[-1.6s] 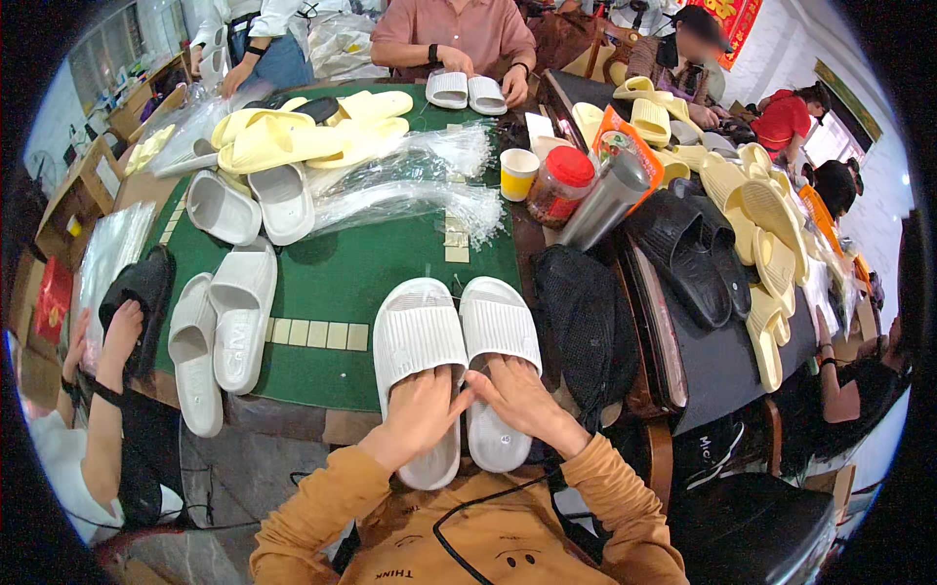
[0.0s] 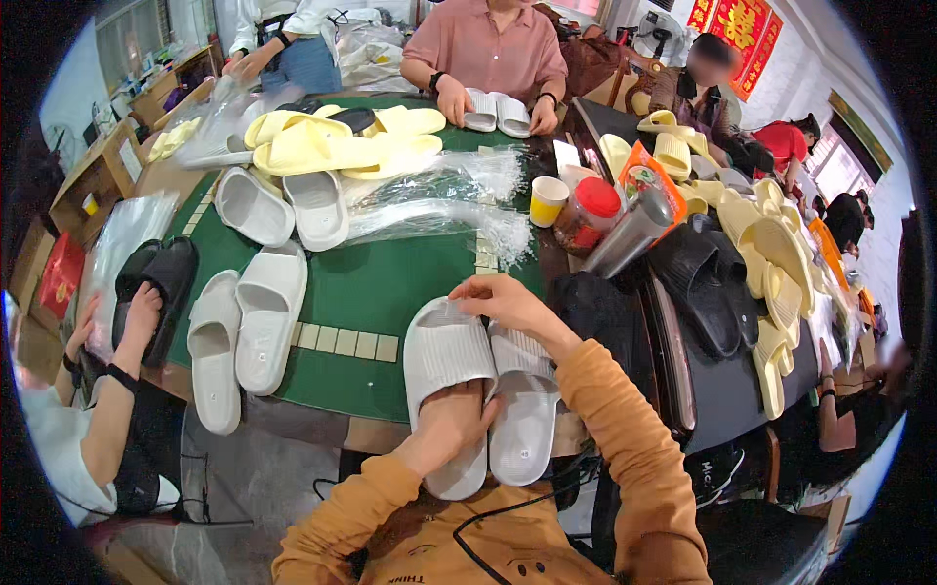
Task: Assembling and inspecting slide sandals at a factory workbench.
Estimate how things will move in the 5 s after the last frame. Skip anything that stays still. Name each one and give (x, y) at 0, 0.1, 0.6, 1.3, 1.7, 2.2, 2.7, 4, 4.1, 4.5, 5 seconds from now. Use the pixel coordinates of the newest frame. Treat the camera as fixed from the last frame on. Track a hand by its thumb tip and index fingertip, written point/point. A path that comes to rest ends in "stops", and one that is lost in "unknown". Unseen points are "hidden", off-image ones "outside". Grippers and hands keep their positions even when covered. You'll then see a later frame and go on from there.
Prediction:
left hand: (497, 403)/(476, 381) (504, 402)/(483, 378) (487, 419)/(485, 395) (483, 314)/(481, 305) (490, 318)/(485, 314) stops
right hand: (463, 306)/(455, 300) (474, 300)/(471, 295) (493, 308)/(488, 308) (495, 313)/(492, 309) (503, 309)/(498, 302) (502, 308)/(495, 299) (505, 307)/(504, 301) (496, 314)/(497, 311) stops

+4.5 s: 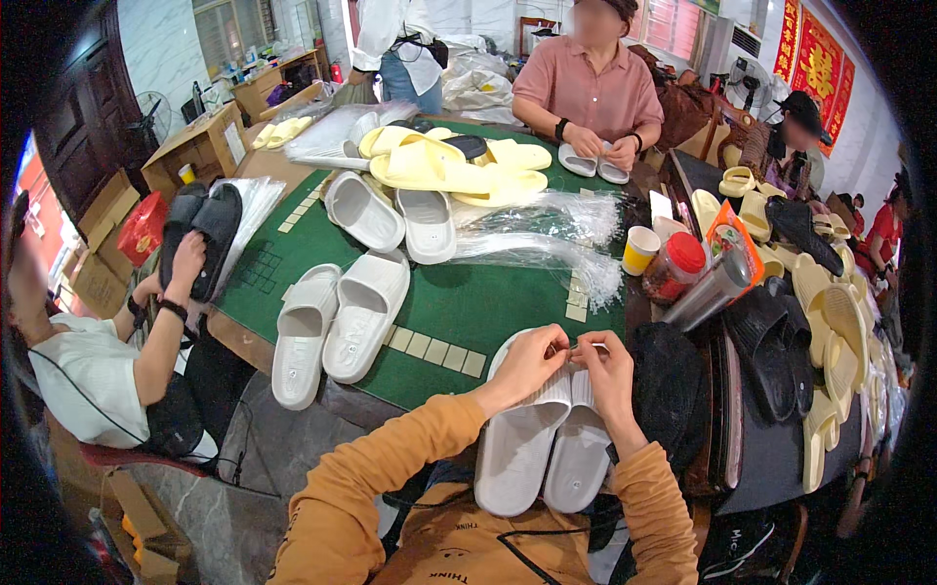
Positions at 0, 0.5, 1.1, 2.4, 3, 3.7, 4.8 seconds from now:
right hand: (579, 348)/(580, 342) (577, 351)/(580, 348) (604, 334)/(603, 336) (576, 350)/(578, 350) (603, 338)/(599, 342) (588, 343)/(583, 339) (572, 350)/(574, 351)

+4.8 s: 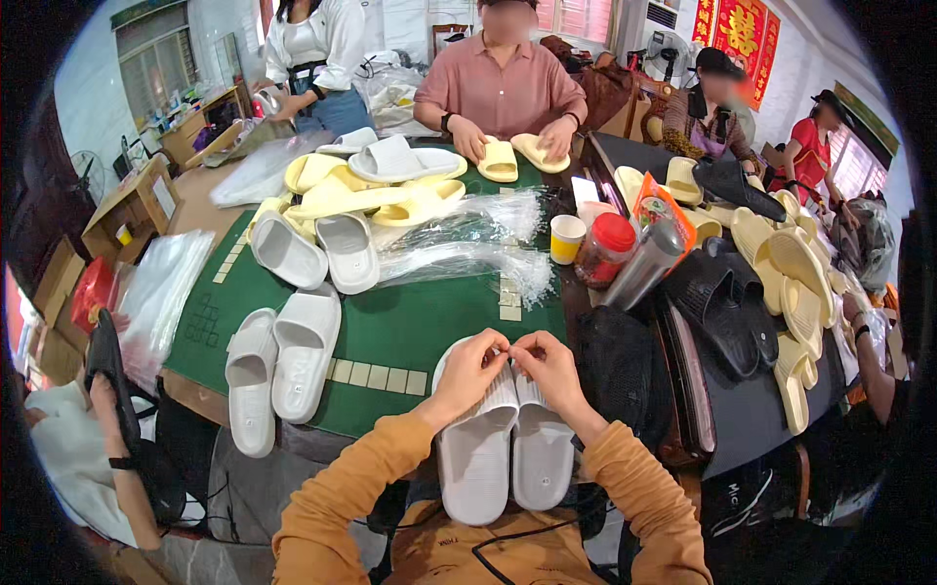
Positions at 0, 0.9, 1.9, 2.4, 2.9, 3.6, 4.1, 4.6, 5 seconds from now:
black slide sandal: (751, 304) (751, 304) (751, 304) (751, 304) (751, 304) (751, 304) (751, 304) (751, 304) (740, 283)
right hand: (513, 351)/(516, 351) (524, 339)/(523, 344) (546, 325)/(530, 327) (558, 322)/(540, 324) (572, 319)/(552, 325) (770, 363)/(764, 337) (855, 448)/(862, 428) (762, 310)/(764, 305) (718, 294)/(738, 296)

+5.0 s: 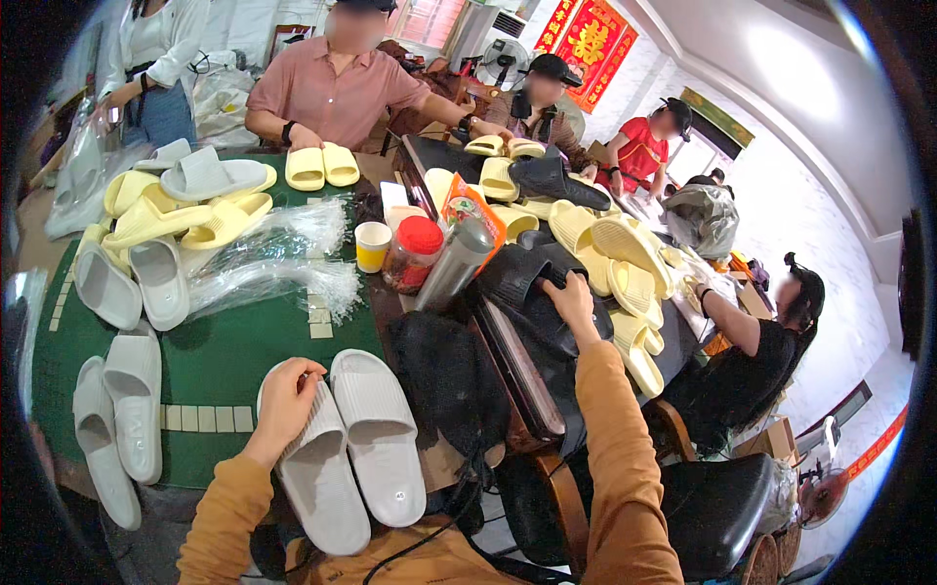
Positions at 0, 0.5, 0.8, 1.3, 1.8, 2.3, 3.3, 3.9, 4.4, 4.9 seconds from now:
light grey slide sandal: (313, 459) (313, 459) (313, 459) (314, 449) (242, 464) (136, 456) (54, 373) stops
light grey slide sandal: (378, 433) (378, 433) (378, 433) (378, 434) (311, 466) (191, 453) (103, 359) (95, 355) (95, 365) (95, 365)
black slide sandal: (527, 297) (558, 324) (563, 359) (565, 350) (569, 343) (576, 344) (564, 336) (564, 339) (570, 340) (589, 333)
black slide sandal: (564, 272) (591, 297) (599, 336) (591, 330) hidden hidden hidden hidden hidden hidden
left hand: (315, 376)/(318, 373) (318, 376)/(323, 372) (312, 378)/(320, 371) (382, 480)/(371, 434) (301, 485)/(288, 458) (173, 466)/(170, 449) (90, 362)/(80, 350) (119, 415)/(96, 385) (198, 449)/(179, 419) (216, 454)/(201, 424)
right hand: (541, 284)/(563, 283) (586, 313)/(593, 305) (599, 354)/(608, 345) (604, 356)/(614, 335) (607, 350)/(615, 329) (611, 352)/(619, 331) (609, 352)/(616, 330) (608, 351)/(615, 333) (606, 344)/(618, 330) (622, 359)/(634, 347)

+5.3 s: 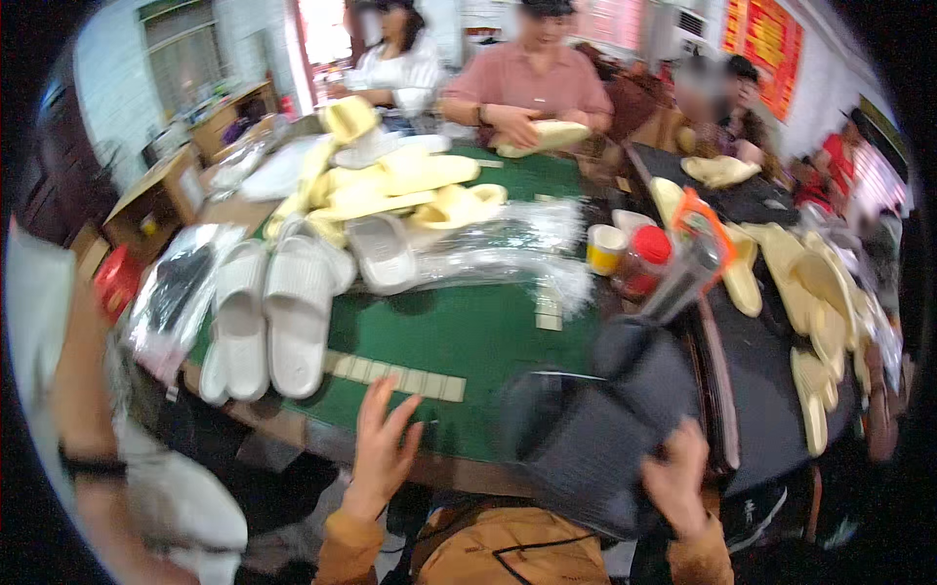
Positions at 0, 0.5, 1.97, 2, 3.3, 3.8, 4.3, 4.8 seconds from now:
black slide sandal: (578, 450) (512, 431) (517, 425) (517, 425) (502, 424) stops
black slide sandal: (651, 380) (572, 410) (562, 428) (563, 428) (578, 428) stops
left hand: (413, 428)/(413, 400) (438, 452)/(446, 423) (482, 460)/(474, 422) (482, 459)/(474, 422) (477, 466)/(470, 427) (478, 465)/(481, 432) (481, 462)/(491, 440) (514, 467)/(525, 457)
right hand: (641, 454)/(666, 440) (565, 432)/(573, 409) (579, 425)/(589, 389) (580, 425)/(589, 390) (660, 321)/(646, 324) (612, 369)/(600, 363) (583, 392)/(572, 383) (575, 506)/(556, 492)

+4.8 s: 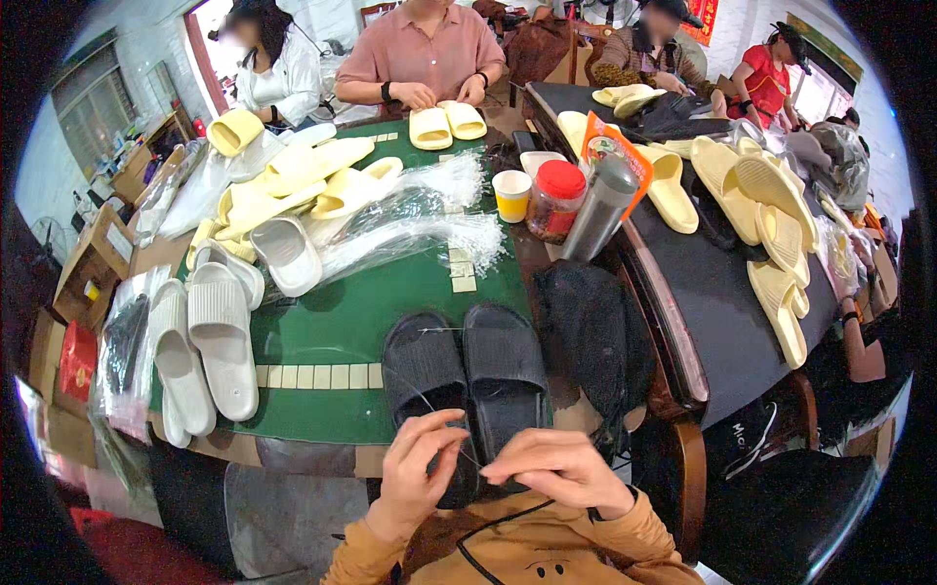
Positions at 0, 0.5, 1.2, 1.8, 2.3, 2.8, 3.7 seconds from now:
thin clear plastic tie: (451, 434) (463, 497) (466, 459) (459, 390) (441, 323) hidden hidden
left hand: (454, 443)/(460, 432) (443, 483)/(449, 475) (448, 461)/(444, 449) (461, 414)/(445, 410) (466, 406)/(447, 383) (465, 405)/(450, 387) (453, 402)/(437, 386)
right hand: (517, 479)/(490, 467) (583, 401)/(577, 392) (512, 428)/(514, 397) (511, 423)/(512, 396) (515, 310)/(511, 298) (455, 319)/(437, 315) (438, 324)/(435, 317)

